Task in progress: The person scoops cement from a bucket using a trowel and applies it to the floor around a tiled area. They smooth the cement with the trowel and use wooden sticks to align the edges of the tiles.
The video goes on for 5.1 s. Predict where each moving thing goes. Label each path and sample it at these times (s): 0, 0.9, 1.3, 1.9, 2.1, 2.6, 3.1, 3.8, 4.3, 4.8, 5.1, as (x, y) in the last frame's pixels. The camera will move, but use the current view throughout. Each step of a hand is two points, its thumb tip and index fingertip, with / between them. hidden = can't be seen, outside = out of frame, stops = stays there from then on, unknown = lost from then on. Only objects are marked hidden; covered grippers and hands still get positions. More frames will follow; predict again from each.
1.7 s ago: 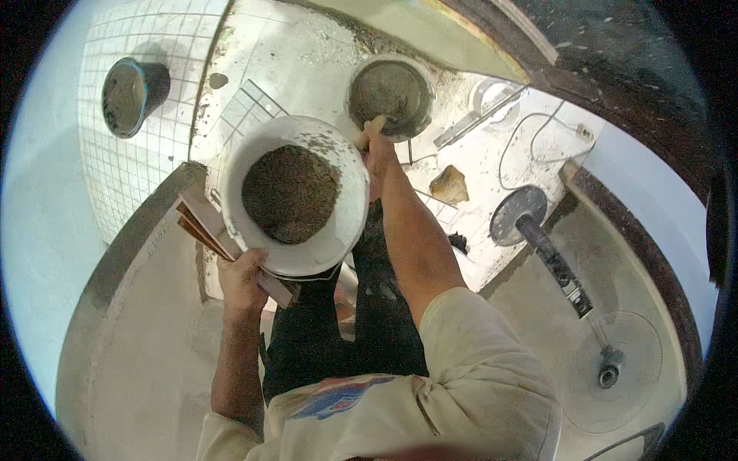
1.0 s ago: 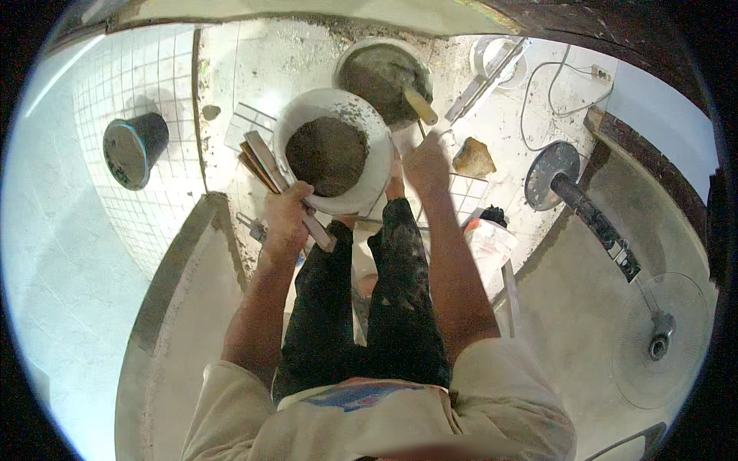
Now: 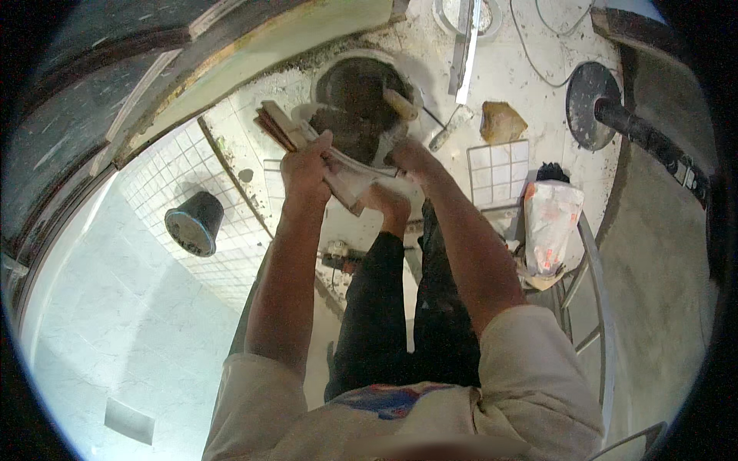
small white sand bucket: (348, 144) (338, 152) (337, 157) (330, 191) (336, 204) (526, 127) (532, 70) (516, 79) stops
bundle of wood-like strips: (308, 154) (310, 171) (310, 175) (307, 212) (305, 234) (313, 224) (250, 171) (190, 217) (229, 249) (215, 265) (225, 257)
black and white marker pen: (436, 119) (436, 119) (436, 119) (436, 119) (436, 119) (436, 119) (436, 119) (455, 96) (238, 235) (231, 259) (209, 289)
left hand: (325, 133)/(321, 136) (326, 150)/(324, 154) (326, 150)/(324, 155) (325, 199)/(324, 202) (326, 231)/(323, 229) (327, 215)/(332, 222) (248, 160)/(254, 163) (190, 206)/(192, 203) (225, 241)/(231, 228) (205, 254)/(209, 250) (211, 254)/(210, 246)
right hand: (391, 154)/(392, 156) (404, 163)/(406, 162) (402, 163)/(401, 156) (398, 186)/(398, 144) (402, 208)/(405, 162) (534, 175)/(538, 168) (536, 92)/(527, 90) (453, 98)/(458, 98) (250, 220)/(258, 213) (240, 246)/(246, 234) (209, 261)/(199, 258)

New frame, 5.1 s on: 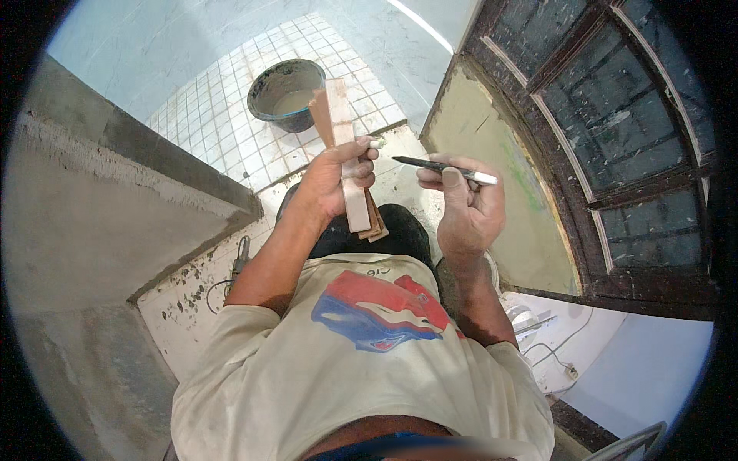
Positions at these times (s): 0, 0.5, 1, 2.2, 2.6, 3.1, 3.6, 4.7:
bundle of wood-like strips: (347, 159) (360, 172) (362, 175) (323, 177) (337, 164) (355, 166) (341, 173) (322, 172)
wooden-handled trowel: hidden hidden hidden (481, 297) (466, 295) (472, 287) (455, 305) (474, 290)
black and white marker pen: (444, 168) (435, 175) (489, 202) (468, 325) stops
left hand: (363, 141)/(367, 141) (381, 160)/(390, 159) (382, 168)/(388, 166) (330, 164)/(334, 168) (346, 152)/(350, 158) (365, 153)/(368, 160) (349, 159)/(354, 165) (328, 158)/(334, 162)
right hand: (451, 172)/(454, 159) (441, 173)/(446, 169) (493, 193)/(493, 195) (474, 333)/(478, 327) (462, 316)/(464, 318) (476, 299)/(480, 297) (447, 330)/(452, 332) (477, 315)/(481, 315)

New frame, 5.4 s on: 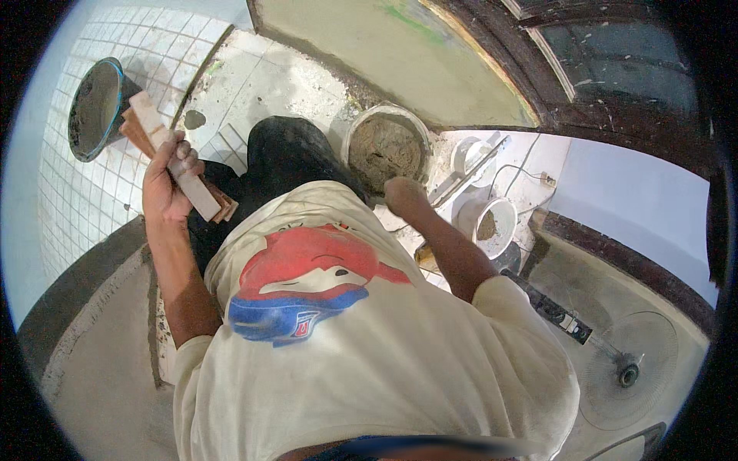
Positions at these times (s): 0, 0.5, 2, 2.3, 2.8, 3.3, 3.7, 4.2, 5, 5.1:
bundle of wood-like strips: (175, 158) (210, 110) (284, 106) (260, 108) (205, 130) (189, 139) (184, 147) (183, 140) (193, 141) (193, 139)
wooden-handled trowel: (389, 180) (405, 152) (409, 139) (394, 129) (391, 150) (419, 137) (391, 134) (427, 144) (397, 171) (391, 177)
left hand: (170, 138)/(180, 135) (217, 92)/(223, 99) (304, 109)/(299, 119) (280, 106)/(281, 114) (223, 123)/(230, 131) (206, 130)/(216, 135) (201, 138)/(212, 141) (198, 131)/(210, 134) (207, 133)/(217, 138) (209, 133)/(219, 138)
right hand: (390, 195)/(393, 194) (395, 176)/(397, 177) (424, 170)/(424, 168) (403, 148)/(404, 149) (397, 165)/(402, 162) (426, 159)/(433, 157) (403, 155)/(405, 155) (432, 170)/(435, 168) (393, 190)/(400, 186) (374, 168)/(377, 177)

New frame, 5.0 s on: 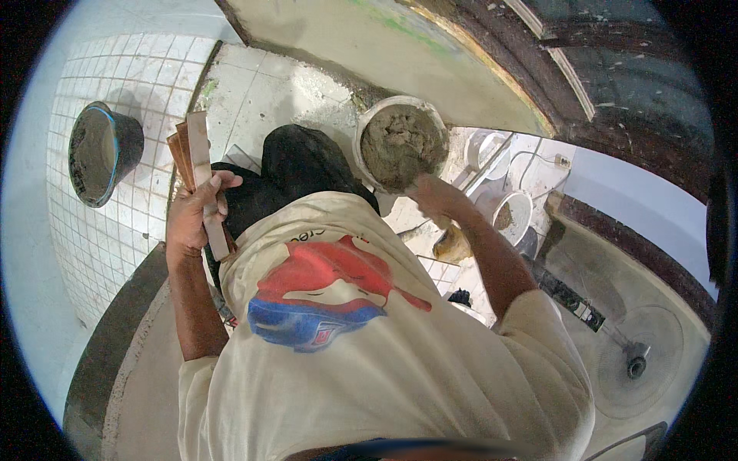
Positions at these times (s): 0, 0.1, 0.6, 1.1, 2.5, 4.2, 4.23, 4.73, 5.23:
bundle of wood-like strips: (203, 184) (203, 184) (196, 185) (207, 174) (332, 143) (331, 140) stops
wooden-handled trowel: (412, 176) (406, 182) (413, 170) (397, 139) (407, 137) (430, 145) (434, 141) (411, 141) (408, 138)
left hand: (217, 176)/(227, 176) (219, 176)/(229, 176) (211, 177)/(222, 174) (224, 167)/(235, 168) (344, 129)/(345, 128) (341, 122)/(342, 125) stops
right hand: (409, 197)/(416, 191) (389, 176)/(393, 182) (417, 157)/(393, 159) (399, 166)/(401, 159) (427, 167)/(427, 159) (445, 175)/(443, 168) (443, 172)/(442, 166) (424, 178)/(427, 178) (425, 162)/(425, 158)

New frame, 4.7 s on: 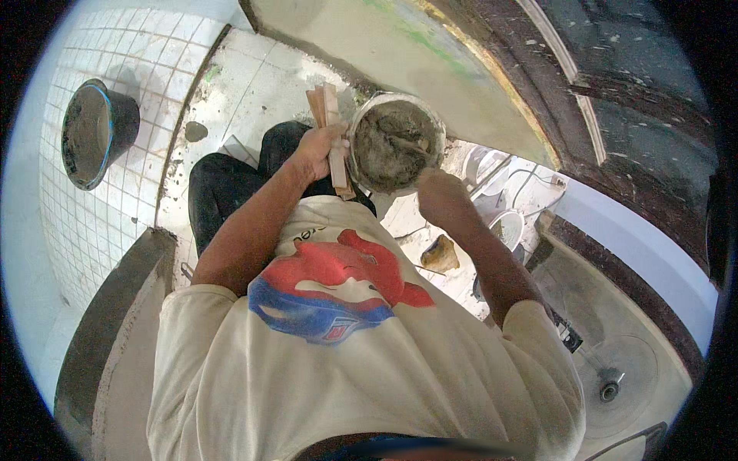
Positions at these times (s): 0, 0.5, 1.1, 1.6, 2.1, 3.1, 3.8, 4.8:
bundle of wood-like strips: (332, 141) (335, 139) (337, 140) (343, 147) (321, 103) (314, 131) stops
wooden-handled trowel: (415, 153) (412, 148) (414, 176) (418, 181) (397, 136) (428, 145) (396, 154) (428, 147)
left hand: (345, 124)/(345, 127) (346, 125)/(347, 129) (348, 125)/(348, 128) (352, 132)/(351, 134) (336, 91)/(335, 92) (326, 117)/(330, 118) stops
right hand: (424, 192)/(427, 192) (426, 175)/(426, 170) (427, 200)/(430, 198) (415, 186)/(421, 186) (408, 171)/(408, 167) (427, 156)/(432, 154) (406, 182)/(408, 178) (429, 173)/(438, 172)

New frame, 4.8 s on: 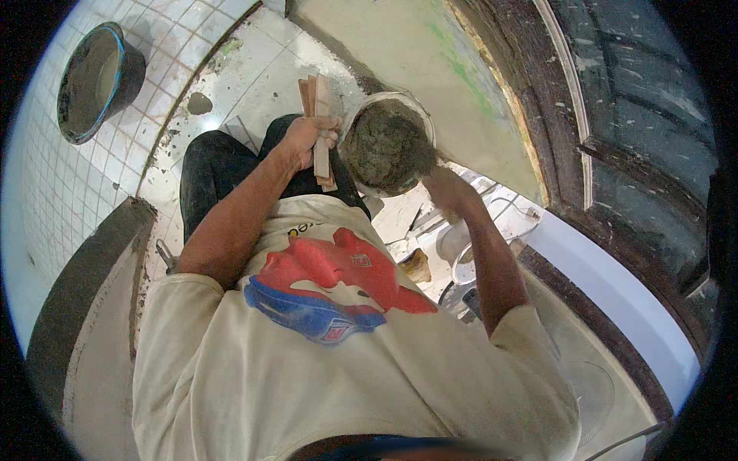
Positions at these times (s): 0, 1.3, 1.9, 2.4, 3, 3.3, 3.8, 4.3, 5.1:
bundle of wood-like strips: (321, 131) (313, 131) (312, 128) (247, 151) (201, 184) (198, 185) (188, 213) (189, 212) (203, 191)
wooden-handled trowel: (426, 165) (403, 175) (397, 149) (390, 155) (407, 168) (418, 170) (402, 140) (416, 170) (409, 155)
left hand: (333, 119)/(337, 122) (327, 118)/(330, 119) (325, 118)/(327, 120) (258, 136)/(266, 134) (207, 169)/(216, 162) (202, 169)/(209, 164) (191, 198)/(201, 191) (181, 193)/(201, 191) (192, 171)/(217, 176)
right hand: (423, 190)/(430, 190) (408, 190)/(415, 191) (406, 173)/(411, 171) (401, 169)/(403, 167) (411, 182)/(420, 174) (426, 181)/(427, 176) (379, 146)/(381, 142) (427, 203)/(428, 199) (414, 185)/(413, 180)

